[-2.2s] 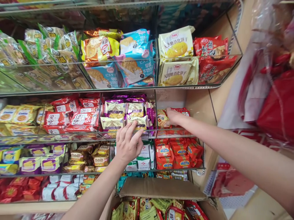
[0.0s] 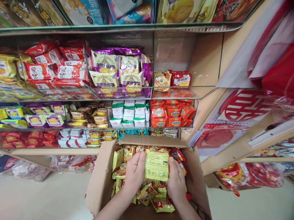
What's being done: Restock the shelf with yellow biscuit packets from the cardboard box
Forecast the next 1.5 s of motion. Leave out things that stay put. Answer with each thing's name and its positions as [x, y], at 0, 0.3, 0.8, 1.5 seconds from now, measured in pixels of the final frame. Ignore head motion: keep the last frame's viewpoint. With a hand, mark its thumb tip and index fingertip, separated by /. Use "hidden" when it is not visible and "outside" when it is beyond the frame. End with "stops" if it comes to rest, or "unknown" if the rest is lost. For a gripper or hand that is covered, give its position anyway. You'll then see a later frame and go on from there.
yellow biscuit packet: [157, 166] [160, 167] [177, 156] [168, 166]
left hand: [144, 154]/[143, 166] [146, 157]/[142, 171] [126, 147]/[135, 142] [150, 158]/[157, 150]
right hand: [170, 157]/[163, 164] [173, 159]/[168, 162] [188, 153]/[186, 150] [185, 158]/[179, 159]

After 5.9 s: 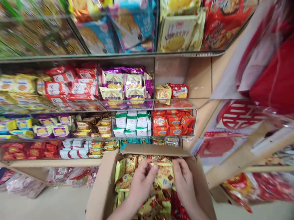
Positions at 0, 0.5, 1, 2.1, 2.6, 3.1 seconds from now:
yellow biscuit packet: [163, 174] [165, 176] [162, 176] [162, 92] [160, 94] [170, 123]
left hand: [157, 167]/[156, 163] [153, 160]/[156, 167] [152, 163]/[153, 165] unknown
right hand: [173, 162]/[171, 167] [178, 160]/[174, 165] [175, 163]/[171, 170] [165, 88]/[162, 88] [157, 96]/[159, 90] [182, 114]/[183, 113]

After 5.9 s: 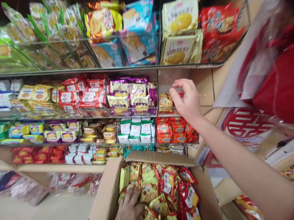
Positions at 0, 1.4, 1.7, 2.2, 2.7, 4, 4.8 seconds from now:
yellow biscuit packet: hidden [169, 184] [169, 188] [171, 189] [170, 191] [172, 194] [171, 190]
right hand: [171, 96]/[170, 93] [180, 170]/[175, 176] [183, 176]/[177, 180] [184, 180]/[184, 186] [181, 179]/[183, 188] [188, 178]/[182, 185] [188, 173]/[181, 179]

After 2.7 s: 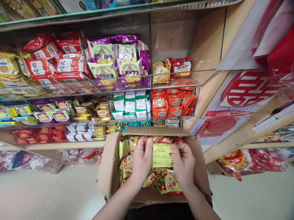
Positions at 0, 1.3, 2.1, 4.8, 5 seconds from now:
yellow biscuit packet: [162, 155] [163, 158] [163, 154] [159, 72] [161, 72]
yellow biscuit packet: hidden hidden hidden [131, 150] [139, 140]
left hand: [151, 139]/[152, 146] [154, 146]/[149, 149] [148, 140]/[148, 147] [129, 149]/[126, 138] [135, 141]/[128, 130]
right hand: [172, 145]/[174, 152] [179, 144]/[173, 150] [180, 140]/[172, 145] [167, 49]/[172, 51] [162, 87]/[161, 92]

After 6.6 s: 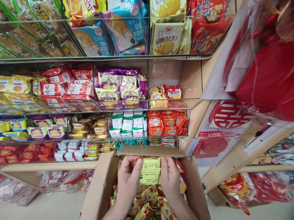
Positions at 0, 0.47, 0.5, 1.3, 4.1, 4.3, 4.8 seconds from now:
yellow biscuit packet: [150, 171] [148, 174] [148, 174] [149, 170] [156, 95] stops
left hand: [141, 160]/[139, 160] [139, 158]/[138, 164] [139, 158]/[137, 164] [135, 158]/[138, 160] unknown
right hand: [163, 159]/[158, 161] [162, 162]/[159, 164] [162, 162]/[159, 164] [162, 163]/[159, 167] [154, 106]/[159, 89] [153, 101]/[159, 90] [166, 115]/[164, 115]

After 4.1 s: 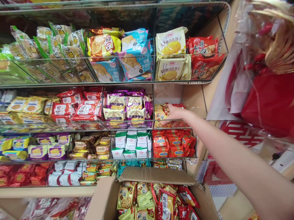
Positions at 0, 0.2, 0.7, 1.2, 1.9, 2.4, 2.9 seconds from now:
yellow biscuit packet: hidden hidden hidden [158, 219] [162, 213] [163, 216] [164, 208]
right hand: [161, 125]/[164, 107] [160, 120]/[164, 109] [175, 138]/[173, 138] [166, 198]/[162, 204] [178, 193]/[173, 195] [182, 197]/[175, 201] [181, 190]/[174, 188]

